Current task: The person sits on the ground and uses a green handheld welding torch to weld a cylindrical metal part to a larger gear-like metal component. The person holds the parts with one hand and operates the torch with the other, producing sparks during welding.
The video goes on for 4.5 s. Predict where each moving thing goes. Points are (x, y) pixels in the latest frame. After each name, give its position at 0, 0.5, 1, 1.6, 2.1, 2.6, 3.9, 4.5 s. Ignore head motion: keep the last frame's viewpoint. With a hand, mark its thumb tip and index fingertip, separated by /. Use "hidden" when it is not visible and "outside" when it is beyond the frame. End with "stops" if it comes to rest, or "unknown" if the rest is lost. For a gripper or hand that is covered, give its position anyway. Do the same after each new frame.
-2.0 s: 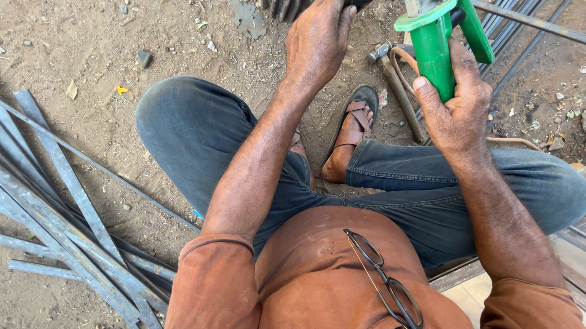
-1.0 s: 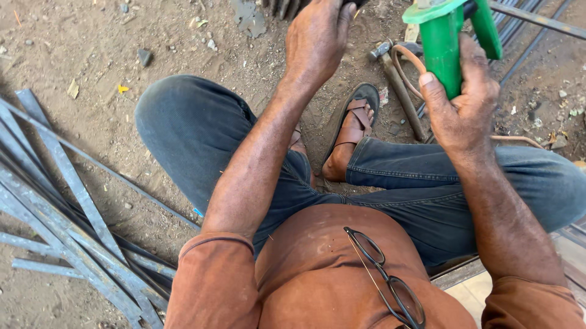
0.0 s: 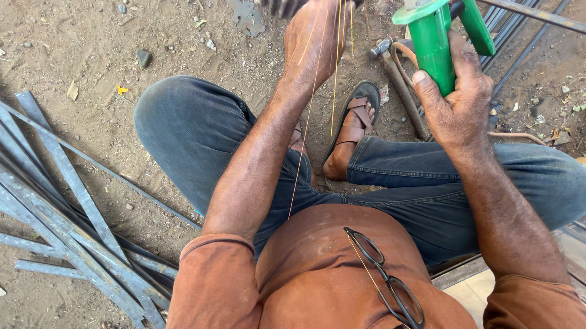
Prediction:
green welding electrode holder: (431, 37) (436, 38) (431, 38) (445, 36) (433, 40) (430, 40) (437, 41) (431, 41)

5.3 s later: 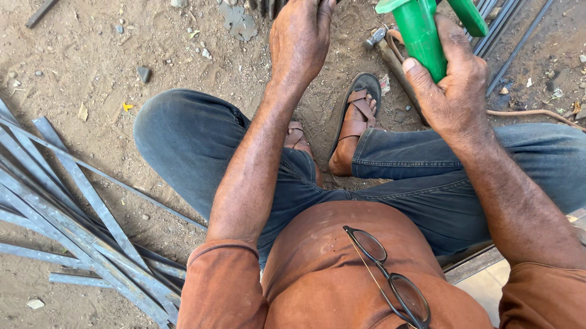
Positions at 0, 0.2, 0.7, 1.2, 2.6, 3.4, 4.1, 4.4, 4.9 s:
green welding electrode holder: (418, 27) (417, 27) (422, 27) (422, 26) (422, 30) (421, 27) outside outside outside
left hand: (331, 2)/(325, 0) (332, 2)/(326, 1) (332, 1)/(326, 0) (331, 2)/(325, 3) (332, 3)/(323, 1) (332, 5)/outside outside outside outside
right hand: (410, 63)/(432, 23) (410, 63)/(432, 21) (412, 62)/(436, 18) (413, 62)/(437, 22) (412, 64)/(437, 24) (409, 68)/(440, 26) (465, 56)/(483, 22) (484, 45)/(519, 0) (479, 46)/(504, 3)

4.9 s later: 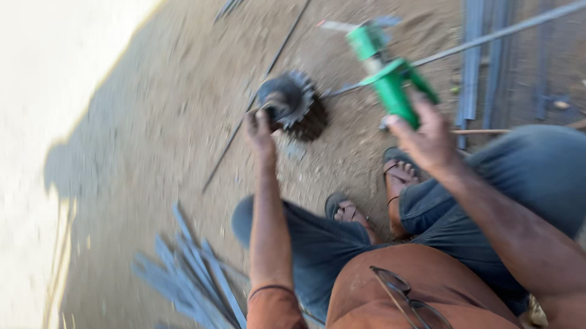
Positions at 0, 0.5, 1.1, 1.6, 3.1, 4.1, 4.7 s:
green welding electrode holder: (389, 80) (355, 109) (337, 125) (333, 117) (328, 117) (323, 117) (322, 130)
dark cylindrical metal part with flanged pipe: (277, 99) (278, 96) (277, 96) (278, 91) (282, 92) (289, 88) (295, 84)
left hand: (260, 112)/(265, 111) (267, 132)/(271, 129) (271, 129)/(273, 125) (289, 128)/(291, 125) (300, 116)/(296, 120) (302, 106)/(310, 108) (312, 100)/(305, 106)
right hand: (390, 120)/(396, 91) (366, 142)/(370, 112) (353, 150)/(353, 120) (349, 146)/(349, 117) (341, 145)/(341, 116) (348, 129)/(331, 105) (350, 141)/(331, 118)

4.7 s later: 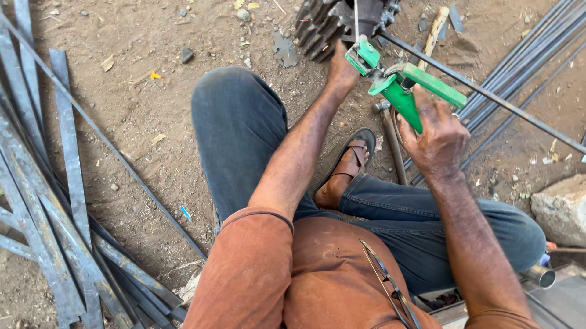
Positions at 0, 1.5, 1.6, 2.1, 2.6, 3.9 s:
green welding electrode holder: (391, 87) (390, 77) (389, 77) (392, 75) (396, 66) (388, 67)
dark cylindrical metal part with flanged pipe: (363, 13) hidden hidden hidden outside (354, 14)
left hand: (364, 45)/(343, 42) (353, 59)/(341, 41) (354, 57)/(342, 41) (359, 49)/(345, 41) (351, 44)/(342, 41) (355, 44)/(338, 42)
right hand: (401, 119)/(420, 87) (393, 103)/(414, 71) (392, 103)/(413, 72) (396, 99)/(416, 72) (397, 101)/(416, 72) (388, 94)/(408, 67)

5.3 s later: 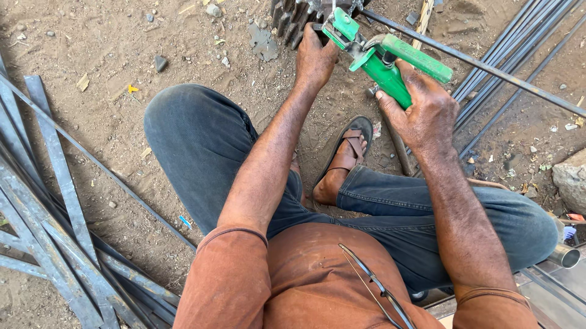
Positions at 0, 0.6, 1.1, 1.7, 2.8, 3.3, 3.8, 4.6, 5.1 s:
green welding electrode holder: (374, 62) (368, 72) (373, 64) (374, 63) (429, 60) (390, 45) (403, 39) (388, 44) (394, 45)
dark cylindrical metal part with flanged pipe: (337, 5) (337, 10) (338, 9) (339, 9) outside outside outside outside outside
left hand: (343, 31)/(323, 31) (344, 28)/(323, 32) (345, 32)/(323, 28) (343, 31)/(324, 28) outside outside outside outside outside
right hand: (378, 96)/(400, 61) (374, 100)/(395, 68) (377, 95)/(400, 60) (379, 94)/(403, 61) (420, 105)/(412, 96) (390, 87)/(382, 75) (401, 79)/(390, 67) (388, 86)/(383, 75) (400, 81)/(391, 69)

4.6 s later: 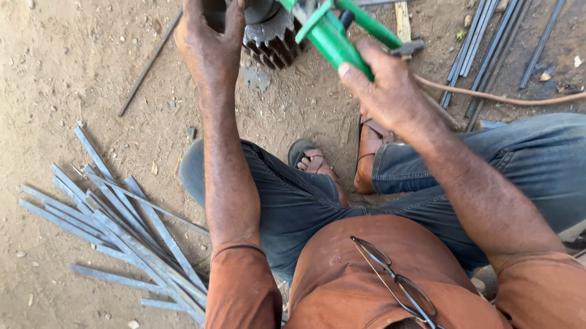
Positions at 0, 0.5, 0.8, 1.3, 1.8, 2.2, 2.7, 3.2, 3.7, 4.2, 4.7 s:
green welding electrode holder: (326, 32) (334, 28) (343, 21) (335, 30) (335, 33) (336, 34) (338, 32) (332, 30) (346, 25) (340, 14) (344, 12)
dark cylindrical metal part with flanged pipe: (249, 7) (256, 8) (256, 3) outside outside outside outside outside outside outside outside
left hand: (238, 0)/outside outside (247, 0)/outside outside outside outside outside outside outside outside outside
right hand: (346, 70)/(345, 56) (355, 58)/(352, 45) (360, 57)/(353, 47) (352, 74)/(352, 55) (351, 74)/(353, 60) (353, 73)/(354, 62) (356, 74)/(354, 55) (349, 69)/(351, 49) (363, 43)/(349, 44) (354, 50)/(353, 45) (355, 45)/(349, 35)

